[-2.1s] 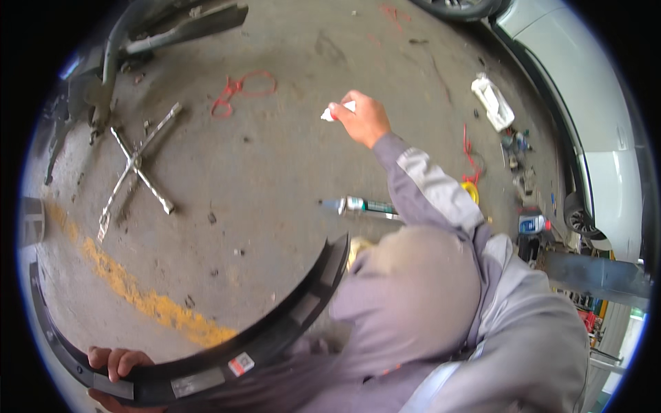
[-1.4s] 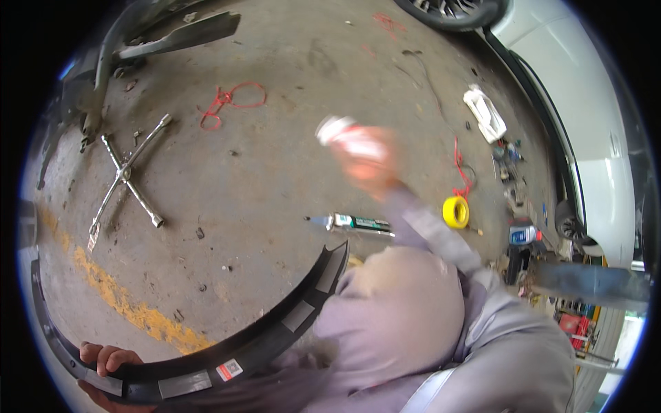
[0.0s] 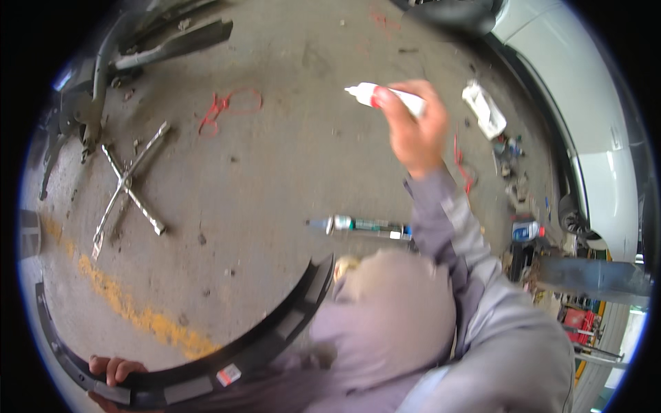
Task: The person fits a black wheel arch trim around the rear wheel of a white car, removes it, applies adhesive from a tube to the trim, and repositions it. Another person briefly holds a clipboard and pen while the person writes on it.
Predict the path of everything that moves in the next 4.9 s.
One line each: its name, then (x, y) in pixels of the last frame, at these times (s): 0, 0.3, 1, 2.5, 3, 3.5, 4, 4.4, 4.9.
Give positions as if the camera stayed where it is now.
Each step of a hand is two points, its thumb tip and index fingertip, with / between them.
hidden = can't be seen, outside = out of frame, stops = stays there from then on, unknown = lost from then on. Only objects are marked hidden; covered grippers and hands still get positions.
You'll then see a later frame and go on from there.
black wheel arch trim: (189, 387) (187, 380) (160, 359) (172, 380) (172, 379) (177, 378) (185, 382) (185, 376) (192, 381)
small white glue bottle with red band: (388, 99) (345, 164) (382, 225) outside outside outside (183, 409) outside outside
left hand: (97, 390)/(86, 359) (93, 371)/(88, 342) (86, 398)/(72, 370) (94, 388)/(81, 357) (101, 396)/(80, 354) (100, 390)/(80, 350) (106, 390)/(84, 355) (105, 383)/(84, 348) (104, 379)/(83, 345)
right hand: (389, 103)/(394, 105) (342, 151)/(351, 152) (428, 176)/(381, 171) outside outside outside outside/(184, 402) outside outside

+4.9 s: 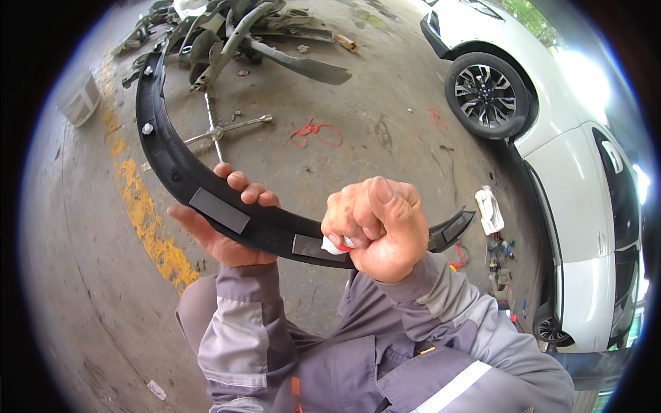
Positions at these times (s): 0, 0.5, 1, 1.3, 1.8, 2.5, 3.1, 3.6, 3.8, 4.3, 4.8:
black wheel arch trim: (308, 243) (310, 244) (312, 247) (316, 249) (316, 251) (306, 246) (291, 241) (292, 244) (300, 249) (311, 256) (288, 256)
small white glue bottle with red band: (341, 243) (350, 241) (355, 250) (368, 252) (373, 254) (345, 254) (314, 259) (318, 256) (328, 262) (458, 244) (458, 255)
left hand: (169, 217)/(220, 163) (170, 217)/(220, 164) (170, 222)/(218, 168) (167, 223)/(215, 168) (168, 221)/(217, 166) (171, 219)/(223, 163) (173, 217)/(225, 165) (172, 220)/(223, 168) (170, 221)/(224, 167) (160, 226)/(208, 169) (160, 220)/(195, 166)
right hand: (392, 180)/(382, 232) (384, 191)/(387, 237) (375, 208)/(381, 249) (380, 215)/(383, 251) (411, 232)/(400, 268) (378, 219)/(374, 259) (360, 223)/(354, 264) (374, 218)/(358, 258) (373, 223)/(361, 263) (521, 214)/(496, 243) (493, 239)/(476, 258)

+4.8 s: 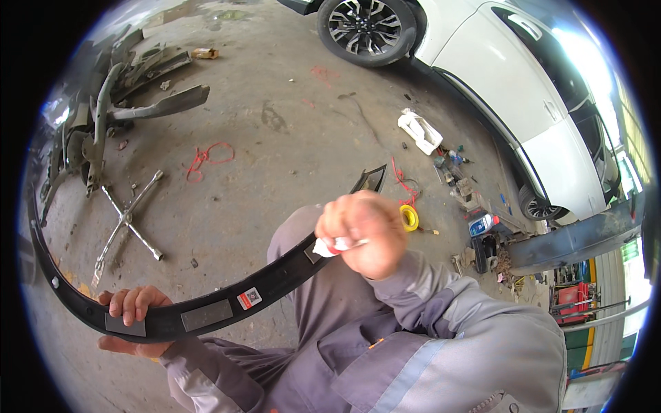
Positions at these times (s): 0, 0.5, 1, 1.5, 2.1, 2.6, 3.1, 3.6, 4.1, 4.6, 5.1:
black wheel arch trim: (207, 314) (204, 315) (205, 315) (204, 315) (206, 315) (206, 315) (200, 316) (194, 321) stops
small white glue bottle with red band: (340, 245) (353, 233) (353, 230) (352, 238) (339, 253) (341, 249) (416, 194) (382, 196) (388, 174) (388, 168) (389, 165)
right hand: (377, 203)/(372, 232) (375, 196)/(373, 228) (372, 198)/(368, 230) (381, 201)/(376, 230) (370, 221)/(370, 249) (360, 225)/(360, 249) (460, 157)/(443, 183) (395, 160)/(392, 184) (397, 141)/(394, 160) (404, 134)/(402, 153) (403, 132)/(398, 151)

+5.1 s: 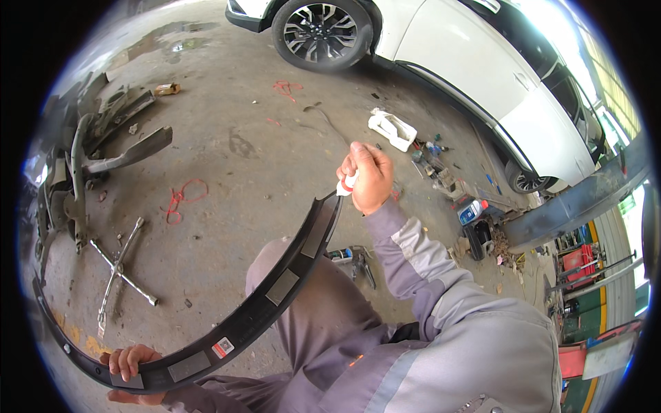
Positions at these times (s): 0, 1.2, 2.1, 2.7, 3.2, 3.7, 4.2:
black wheel arch trim: (189, 364) (190, 364) (189, 364) (190, 362) (192, 335) (192, 351) (183, 363)
small white glue bottle with red band: (348, 183) (330, 208) (323, 240) (333, 201) (178, 372) (188, 363) (176, 387)
left hand: (113, 397)/(100, 354) (115, 400)/(100, 355) (115, 401)/(100, 356) (115, 401)/(98, 355) (159, 403)/(143, 325) (156, 375)/(153, 327) (126, 410)/(116, 360)
right hand: (356, 145)/(355, 166) (332, 171)/(333, 199) (338, 186)/(341, 213) (342, 159)/(342, 186) (190, 302)/(215, 345) (166, 322)/(200, 346) (152, 354)/(183, 372)

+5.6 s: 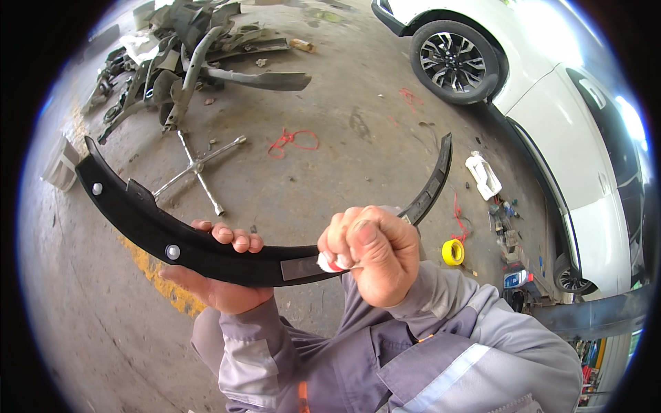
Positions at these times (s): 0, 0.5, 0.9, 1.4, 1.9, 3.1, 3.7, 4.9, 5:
black wheel arch trim: (299, 265) (300, 266) (312, 266) (313, 265) (301, 267) (290, 268) (301, 276) (255, 303) (255, 303)
small white glue bottle with red band: (337, 262) (335, 262) (357, 264) (358, 269) (332, 274) (323, 272) (482, 204) (456, 152) (455, 152)
left hand: (161, 282)/(199, 222) (163, 281)/(201, 223) (164, 277)/(201, 221) (163, 277)/(201, 220) (160, 277)/(198, 221) (158, 289)/(199, 222) (105, 281)/(119, 244) (89, 280)/(95, 257) (89, 280)/(95, 257)
right hand: (366, 230)/(356, 258) (360, 234)/(351, 263) (385, 234)/(377, 260) (395, 238)/(381, 266) (363, 241)/(354, 270) (363, 203)/(358, 246) (526, 176)/(511, 195) (469, 124)/(465, 140) (468, 125)/(464, 140)

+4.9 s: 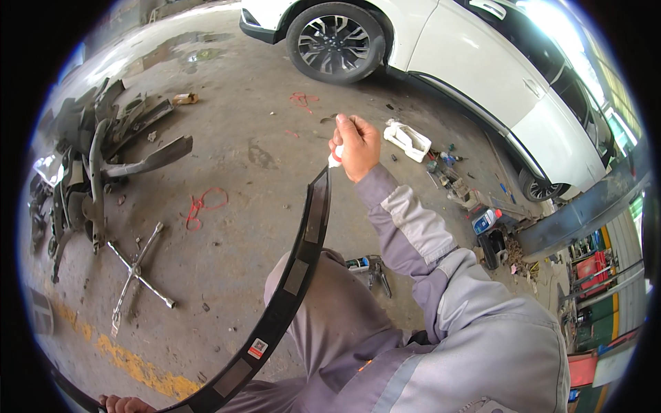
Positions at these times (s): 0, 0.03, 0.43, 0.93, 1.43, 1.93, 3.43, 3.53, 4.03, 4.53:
small white glue bottle with red band: (338, 155) (337, 155) (336, 166) (336, 182) (336, 197) (338, 201) (347, 160) (347, 157) (330, 185) (320, 176)
right hand: (339, 117)/(342, 136) (338, 117)/(342, 137) (338, 126)/(344, 146) (338, 140)/(339, 159) (338, 156)/(341, 175) (347, 159)/(349, 182) (368, 138)/(364, 147) (370, 135)/(365, 144) (340, 148)/(342, 167) (318, 143)/(323, 161)

